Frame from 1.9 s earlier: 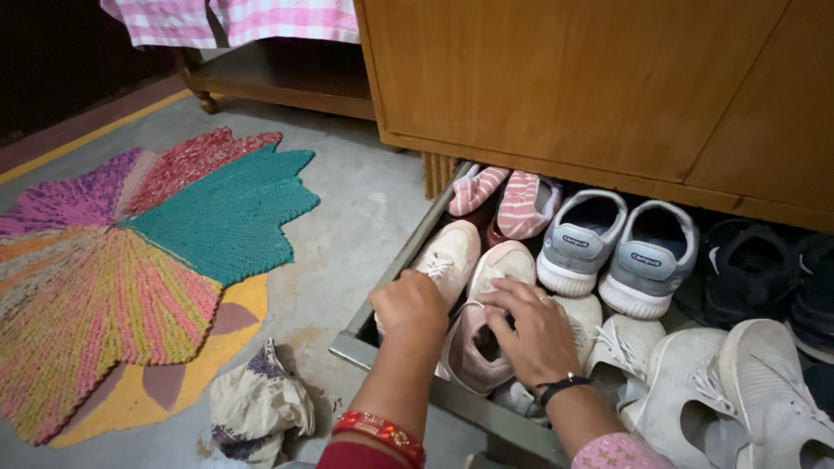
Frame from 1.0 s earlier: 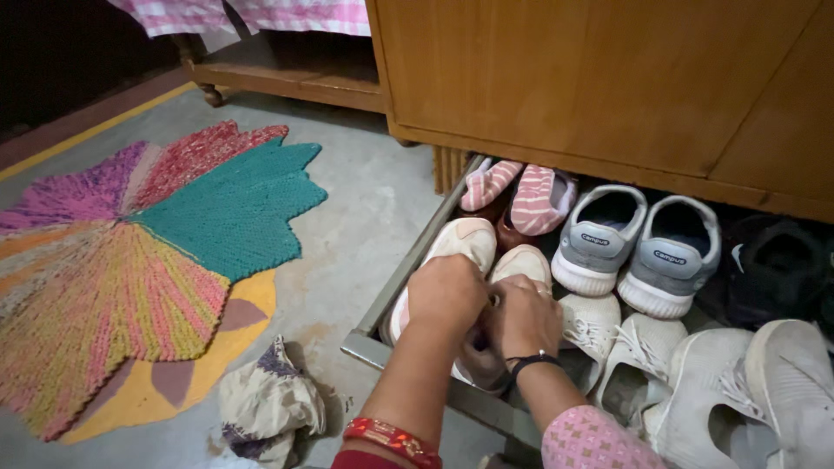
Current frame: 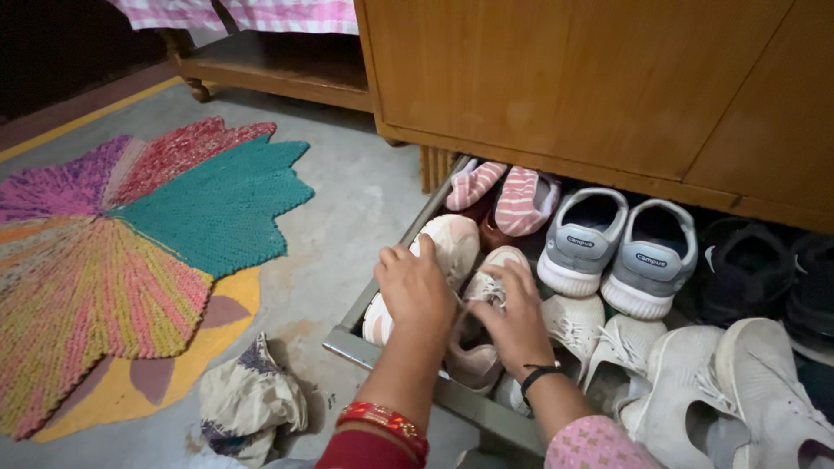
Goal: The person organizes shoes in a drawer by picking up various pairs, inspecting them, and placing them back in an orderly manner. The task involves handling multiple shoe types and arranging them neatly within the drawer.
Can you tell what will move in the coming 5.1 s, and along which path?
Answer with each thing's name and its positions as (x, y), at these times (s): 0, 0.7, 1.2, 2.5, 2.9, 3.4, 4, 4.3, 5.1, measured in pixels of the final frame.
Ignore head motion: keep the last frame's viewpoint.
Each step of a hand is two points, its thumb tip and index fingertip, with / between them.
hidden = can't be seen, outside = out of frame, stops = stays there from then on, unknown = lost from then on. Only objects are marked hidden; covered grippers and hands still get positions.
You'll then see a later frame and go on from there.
pink and white chunky sneaker: (430, 267) (420, 283) stops
pink and white chunky sneaker: (487, 317) (503, 290) (504, 295) (489, 307) (487, 305) (487, 306) (503, 308) (495, 301) (495, 301)
off-white lace-up sneaker: (571, 336) (571, 336) (571, 336) (571, 336) (571, 336) (571, 336) (571, 336) (601, 339) (626, 354)
left hand: (444, 287)/(420, 240) (510, 301)/(486, 285) (504, 294)/(490, 291) (493, 301)/(459, 287) (463, 287)/(457, 251) (468, 284)/(462, 281) (484, 266)/(480, 251) (561, 323)/(561, 318) (583, 309)/(583, 305)
right hand: (474, 304)/(489, 272) (535, 275)/(539, 266) (545, 268)/(541, 267) (507, 277)/(530, 261) (491, 295)/(495, 274) (492, 317)/(496, 332) (547, 301)/(536, 302) (618, 347)/(607, 325) (593, 368)/(615, 314)

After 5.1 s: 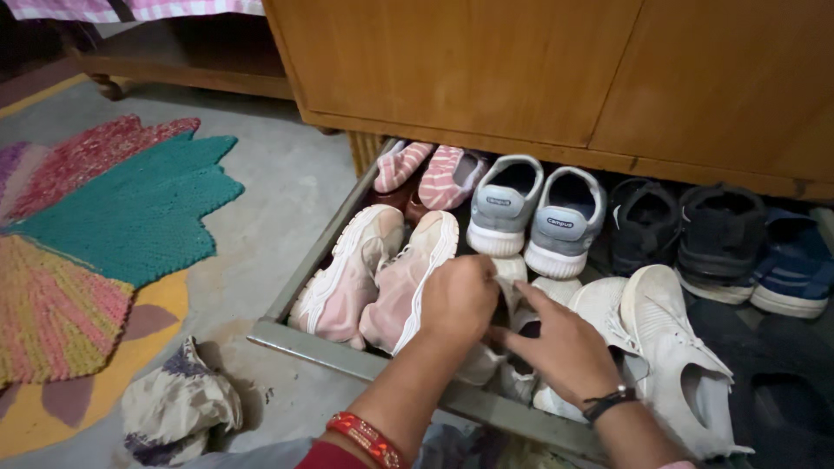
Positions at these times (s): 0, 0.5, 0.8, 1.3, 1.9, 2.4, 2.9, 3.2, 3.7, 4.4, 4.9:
off-white lace-up sneaker: (498, 317) (497, 322) (501, 324) (472, 321) (468, 302) stops
off-white lace-up sneaker: (537, 332) (537, 332) (537, 332) (537, 332) (542, 321) (536, 326) (534, 327) (545, 324) (559, 322) (559, 311) (548, 312)
left hand: (488, 282)/(490, 278) (497, 290)/(467, 287) (491, 294)/(458, 266) (487, 307)/(468, 268) (535, 346)/(518, 340) (536, 330)/(503, 320) (521, 304)/(512, 319) (519, 322)/(510, 319) (544, 329)/(523, 328) (570, 328)/(541, 314) (555, 326)/(521, 326)
right hand: (498, 336)/(520, 284) (539, 322)/(530, 292) (540, 321)/(532, 296) (543, 307)/(539, 292) (569, 309)/(569, 286) (560, 343)/(560, 287) (560, 343)/(558, 283) (572, 344)/(554, 316) (579, 332)/(580, 271) (601, 273)/(601, 254) (553, 306)/(567, 284)

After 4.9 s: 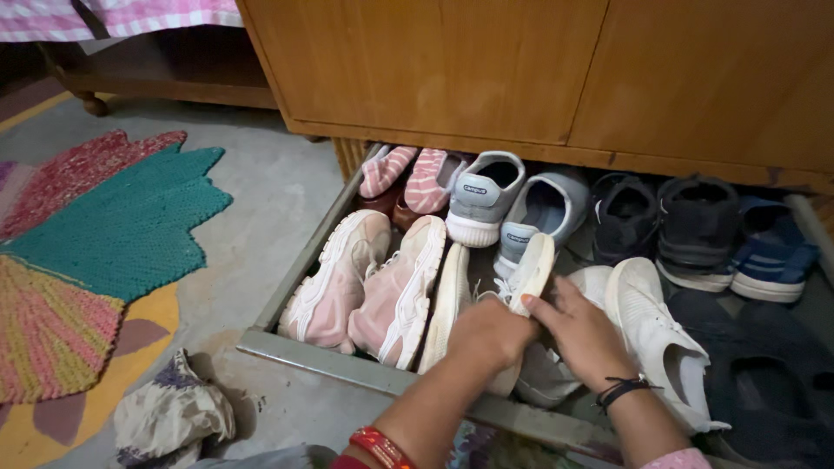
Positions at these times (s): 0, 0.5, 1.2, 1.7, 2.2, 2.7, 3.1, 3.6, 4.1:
off-white lace-up sneaker: (521, 306) (524, 309) (513, 314) (528, 309) (526, 325) (503, 331) (495, 330) (501, 313) (501, 313)
white knit sneaker: (560, 341) (560, 341) (560, 341) (560, 341) (560, 341) (560, 341) (560, 341) (592, 333) (600, 322)
white knit sneaker: (658, 341) (658, 341) (658, 341) (642, 352) (656, 343) (656, 343) (656, 343) (651, 348) (646, 353)
left hand: (531, 319)/(500, 321) (530, 330)/(510, 333) (503, 342)/(483, 332) (523, 315)/(516, 311) (518, 279)/(512, 250) (520, 218)/(523, 216) (499, 237)/(498, 213) (583, 335)/(576, 324) (595, 347)/(590, 320)
right hand: (529, 300)/(544, 278) (539, 307)/(547, 286) (526, 311)/(557, 255) (612, 318)/(619, 291) (562, 292)/(580, 262) (504, 307)/(531, 253) (514, 292)/(526, 272) (658, 318)/(670, 299) (693, 362)/(700, 311)

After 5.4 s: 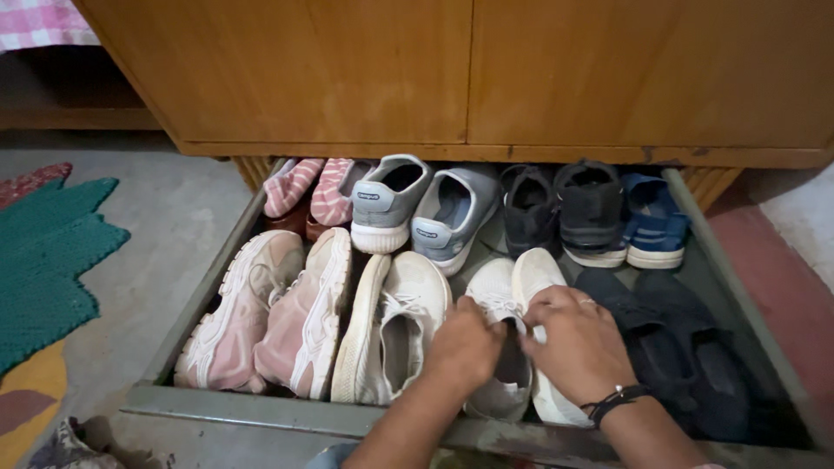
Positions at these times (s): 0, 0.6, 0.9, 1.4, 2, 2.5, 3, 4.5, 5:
off-white lace-up sneaker: (409, 326) (409, 326) (409, 326) (409, 326) (409, 326) (395, 307) (405, 330) (409, 321) (409, 321)
white knit sneaker: (496, 339) (500, 339) (502, 339) (508, 339) (469, 316) (463, 329) (468, 332) (470, 304) (472, 307)
white knit sneaker: (551, 336) (555, 337) (556, 337) (564, 336) (537, 336) (528, 335) (535, 334) (545, 336) (544, 332)
left hand: (500, 324)/(473, 312) (498, 324)/(453, 283) (510, 341)/(472, 313) (515, 333)/(484, 318) (485, 330)/(450, 279) (421, 330)/(418, 318) (398, 331)/(398, 306) (518, 347)/(520, 347) (514, 350)/(518, 348)
right hand: (526, 341)/(529, 324) (532, 332)/(538, 330) (530, 330)/(539, 331) (542, 322)/(546, 324) (511, 350)/(499, 307) (498, 331)/(493, 311) (490, 352)/(482, 317) (539, 328)/(562, 333) (546, 353)/(550, 328)

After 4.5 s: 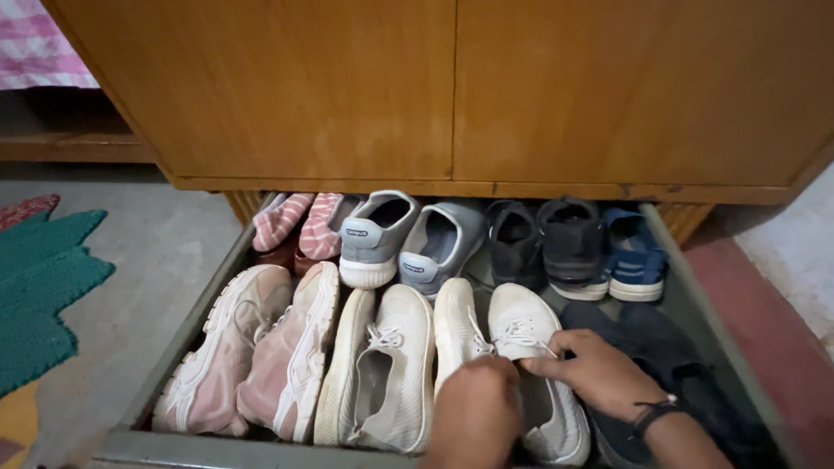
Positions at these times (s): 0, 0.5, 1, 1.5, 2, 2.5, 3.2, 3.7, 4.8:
white knit sneaker: (460, 341) (461, 344) (468, 352) (482, 361) (477, 356) (474, 347) (462, 349) (455, 323) (455, 323)
white knit sneaker: (537, 370) (537, 366) (545, 374) (550, 377) (542, 376) (543, 374) (579, 398) (546, 332) hidden
left hand: (509, 385)/(510, 385) (504, 388)/(508, 385) (462, 368)/(469, 346) (498, 395)/(456, 332) (488, 407)/(460, 348) (489, 382)/(464, 338) (561, 377)/(555, 345) (547, 332)/(548, 318) (572, 260)/(566, 223)
right hand: (529, 365)/(552, 369) (537, 389)/(540, 364) (534, 365)/(564, 321) (531, 360)/(563, 341) (535, 344)/(557, 344) (534, 347)/(556, 346) (661, 364)/(672, 343) (592, 289)/(599, 264) (581, 284)/(602, 252)

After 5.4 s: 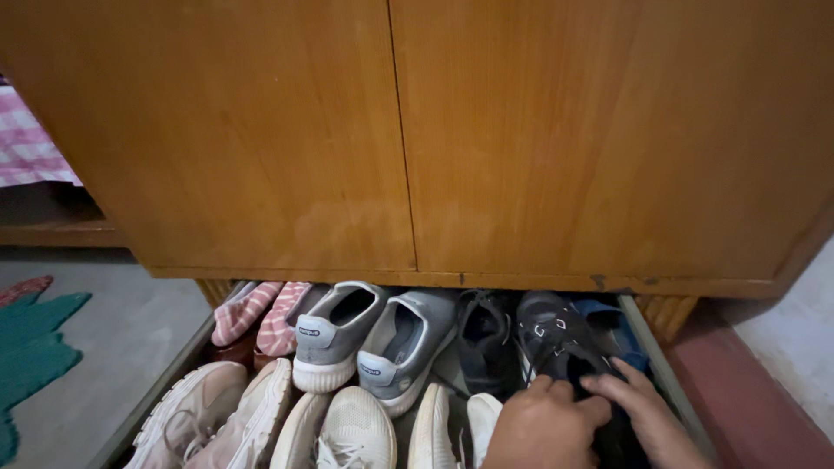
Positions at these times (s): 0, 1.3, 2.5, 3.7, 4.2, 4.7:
black Nike sneaker: (486, 344) (484, 414) (467, 410) stops
black Nike sneaker: (563, 358) (380, 363) (390, 404) stops
blue sneaker with white sole: (612, 334) (612, 334) (609, 342) (599, 349) (600, 332) (591, 342)
blue sneaker with white sole: hidden (546, 352) (546, 352) (546, 352) (546, 352) (530, 337)
left hand: (585, 449)/(595, 413) (445, 381)/(446, 365) (603, 363)/(594, 352) (584, 368)/(594, 371) (636, 356)/(607, 346) (550, 342)/(530, 331)
right hand: (601, 377)/(586, 369) (507, 394)/(497, 365) (665, 367)/(648, 373) (628, 379)/(644, 361) (640, 394)/(645, 379) (620, 390)/(620, 380)

